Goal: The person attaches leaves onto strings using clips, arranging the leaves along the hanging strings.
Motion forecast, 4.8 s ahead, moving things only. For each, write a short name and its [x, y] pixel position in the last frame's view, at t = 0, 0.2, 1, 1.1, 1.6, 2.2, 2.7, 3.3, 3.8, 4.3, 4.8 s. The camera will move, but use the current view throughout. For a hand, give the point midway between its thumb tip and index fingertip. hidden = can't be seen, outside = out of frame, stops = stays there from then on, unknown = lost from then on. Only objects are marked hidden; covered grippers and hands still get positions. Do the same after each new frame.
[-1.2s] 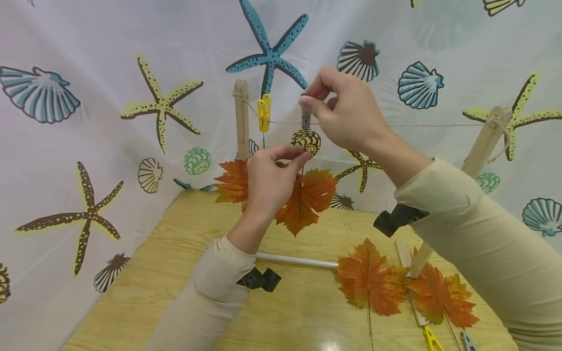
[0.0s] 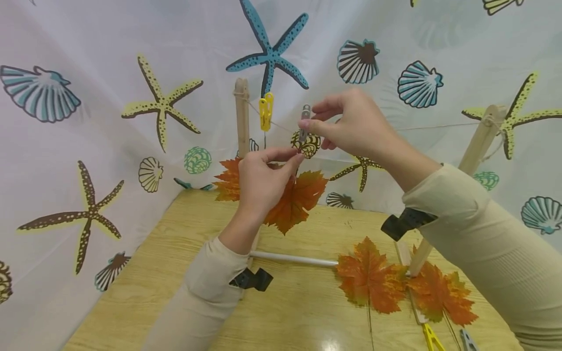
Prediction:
left hand: [286, 156] [284, 158] [282, 164] [282, 166] [286, 177] [291, 188] [300, 206] [311, 235] [315, 249] [322, 260] [330, 266]
right hand: [288, 126] [294, 126] [310, 143] [312, 145] [321, 169] [325, 196] [333, 213] [340, 238] [352, 254] [364, 262] [371, 270]

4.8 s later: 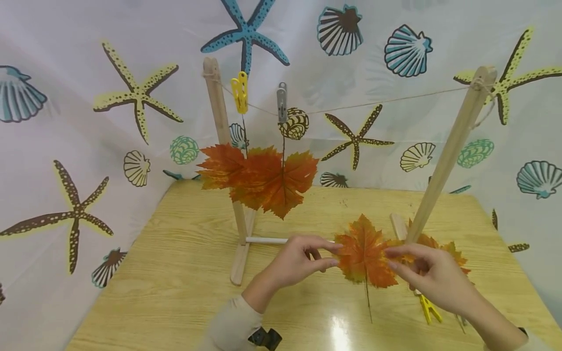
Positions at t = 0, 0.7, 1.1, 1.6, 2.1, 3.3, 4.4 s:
left hand: [320, 249] [327, 260] [338, 275] [344, 280] [345, 285] [351, 284] [356, 282]
right hand: [361, 251] [374, 259] [381, 268] [390, 278] [396, 288] [395, 306] [392, 300]

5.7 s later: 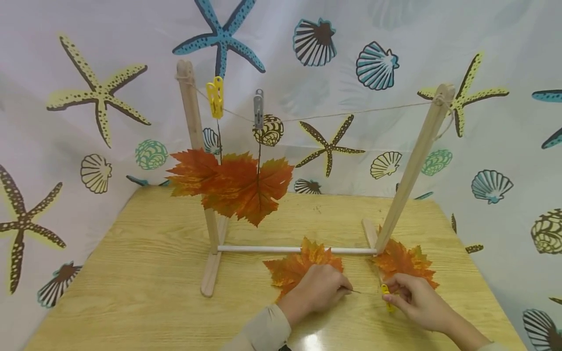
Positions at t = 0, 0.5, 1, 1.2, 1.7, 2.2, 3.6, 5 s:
orange maple leaf: [300, 268] [293, 288] [308, 306] [308, 309] [307, 306] [309, 286] [309, 236] [306, 219]
yellow clothespin: [386, 294] [387, 285] [381, 280] [377, 277] [368, 270] [360, 258] [359, 206] [334, 148]
left hand: [331, 279] [329, 271] [325, 263] [323, 259] [316, 249] [312, 235] [307, 195] [301, 173]
right hand: [357, 282] [359, 270] [355, 265] [352, 263] [343, 257] [336, 247] [337, 201] [313, 145]

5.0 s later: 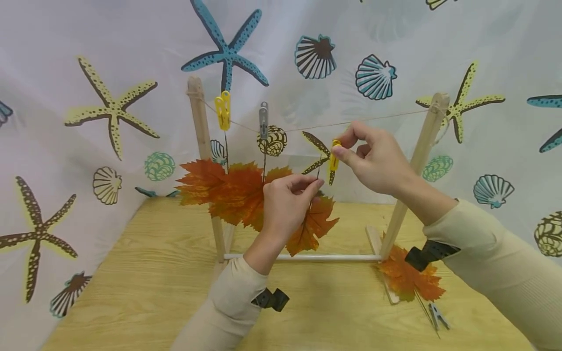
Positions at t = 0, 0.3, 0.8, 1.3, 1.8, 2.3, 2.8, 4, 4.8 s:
orange maple leaf: [310, 224] [310, 221] [308, 213] [309, 209] [307, 207] [305, 208] [302, 202] [305, 203] [308, 200]
yellow clothespin: [335, 156] [330, 146] [320, 129] [316, 113] [315, 117] [313, 119] [314, 126] stops
left hand: [305, 180] [303, 176] [302, 167] [300, 159] [298, 155] [296, 157] [294, 159] [290, 178] [294, 192]
right hand: [315, 154] [311, 144] [303, 130] [296, 114] [294, 116] [290, 119] [290, 124] [313, 147] [334, 181]

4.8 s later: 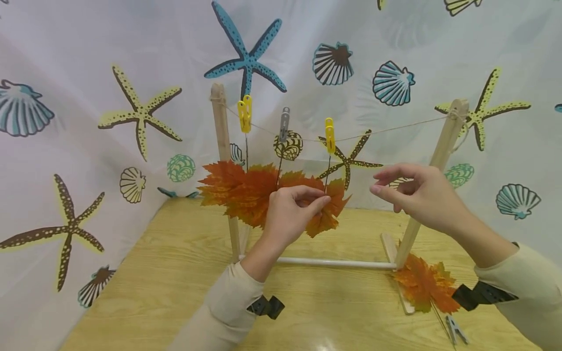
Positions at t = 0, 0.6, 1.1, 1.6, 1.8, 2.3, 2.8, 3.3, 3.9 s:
left hand: [310, 195] [316, 204] [323, 220] [334, 232] [337, 235] [348, 250] [372, 269] [392, 288] [402, 297]
right hand: [349, 185] [359, 206] [368, 229] [385, 242] [385, 247] [388, 265] [400, 280] [411, 284] [415, 299]

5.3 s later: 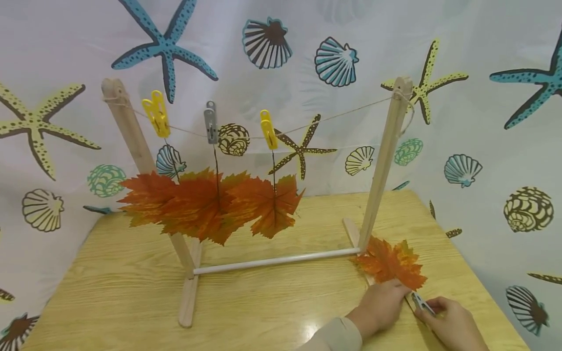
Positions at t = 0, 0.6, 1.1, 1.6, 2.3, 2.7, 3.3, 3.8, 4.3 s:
blue-grey clothespin: [421, 305] [421, 303] [425, 301] [426, 295] [428, 288] [428, 278] [420, 274] [418, 275] [414, 275]
left hand: [380, 283] [379, 287] [378, 283] [375, 286] [376, 275] [373, 273] [369, 272] [363, 266] [358, 267]

